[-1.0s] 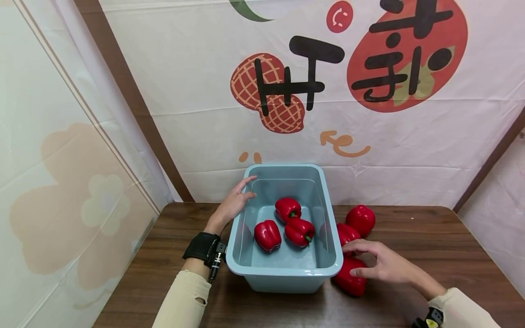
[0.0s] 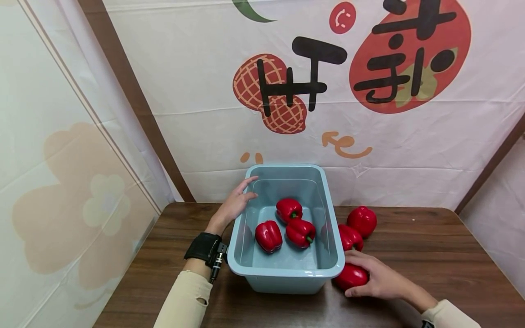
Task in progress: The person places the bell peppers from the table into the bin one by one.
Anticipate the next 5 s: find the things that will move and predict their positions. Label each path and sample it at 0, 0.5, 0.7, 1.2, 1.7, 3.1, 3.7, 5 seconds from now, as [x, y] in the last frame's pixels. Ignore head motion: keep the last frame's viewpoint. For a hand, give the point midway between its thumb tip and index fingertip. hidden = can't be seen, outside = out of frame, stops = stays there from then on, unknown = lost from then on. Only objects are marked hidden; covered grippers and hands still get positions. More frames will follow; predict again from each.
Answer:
red bell pepper: [351, 277] [351, 277] [351, 277] [352, 277] [353, 276] [356, 275] [361, 268] [370, 248]
right hand: [329, 273] [328, 274] [328, 273] [329, 274] [331, 273] [335, 269] [338, 262] [347, 239]

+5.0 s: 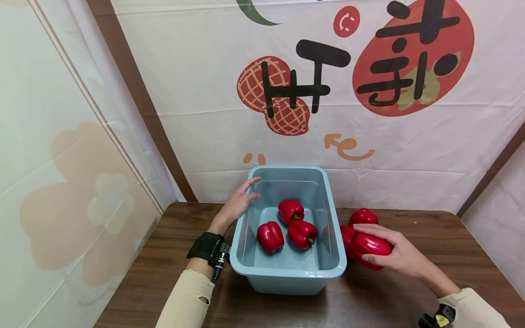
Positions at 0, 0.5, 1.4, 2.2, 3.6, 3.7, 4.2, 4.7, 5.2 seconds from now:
red bell pepper: [372, 250] [372, 247] [374, 240] [377, 226] [366, 212] [364, 211] [358, 208] [352, 204] [347, 201]
right hand: [349, 241] [349, 238] [350, 231] [353, 218] [344, 207] [342, 206] [336, 203] [331, 198] [327, 194]

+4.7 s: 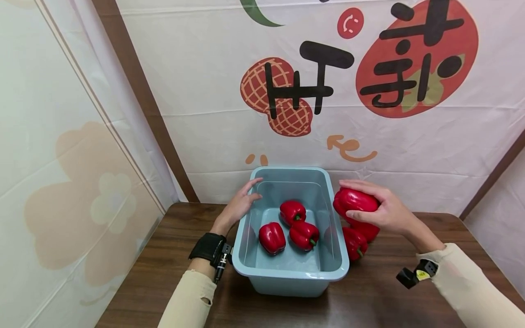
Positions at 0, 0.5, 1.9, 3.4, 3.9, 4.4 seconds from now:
red bell pepper: [355, 205] [350, 202] [331, 197] [313, 206] [309, 208] [302, 212]
right hand: [334, 199] [329, 195] [310, 190] [290, 202] [287, 204] [285, 208]

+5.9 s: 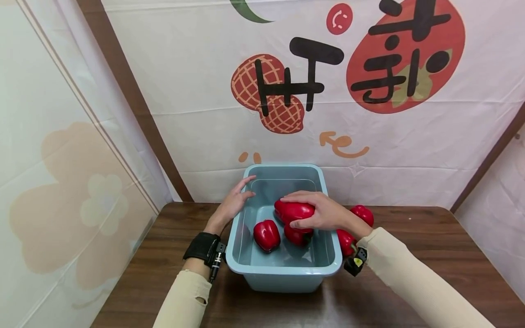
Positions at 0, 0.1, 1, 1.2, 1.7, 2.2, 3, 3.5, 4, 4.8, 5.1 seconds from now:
red bell pepper: [294, 213] [295, 214] [296, 219] [296, 220] [266, 260] stops
right hand: [277, 214] [278, 214] [277, 219] [277, 220] [276, 219] [276, 218] [280, 207] [300, 190] [323, 188] [329, 208] [328, 217]

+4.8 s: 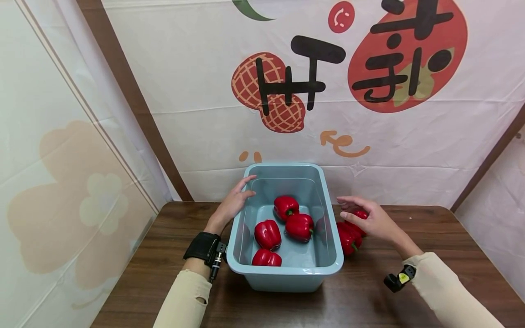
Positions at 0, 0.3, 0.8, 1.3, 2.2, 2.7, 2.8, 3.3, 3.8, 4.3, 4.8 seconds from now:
right hand: [329, 207] [328, 216] [328, 225] [325, 229] [324, 240] stops

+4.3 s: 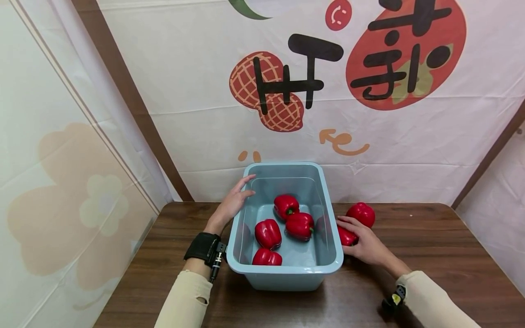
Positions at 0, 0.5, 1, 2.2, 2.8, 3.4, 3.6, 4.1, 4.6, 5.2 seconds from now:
red bell pepper: [346, 235] [348, 230] [351, 226] [358, 218] [361, 212] [364, 205] [364, 203] [360, 201] [358, 201] [357, 198]
right hand: [324, 234] [328, 230] [331, 225] [338, 215] [342, 210] [345, 200] [345, 199] [341, 197] [339, 197] [337, 194]

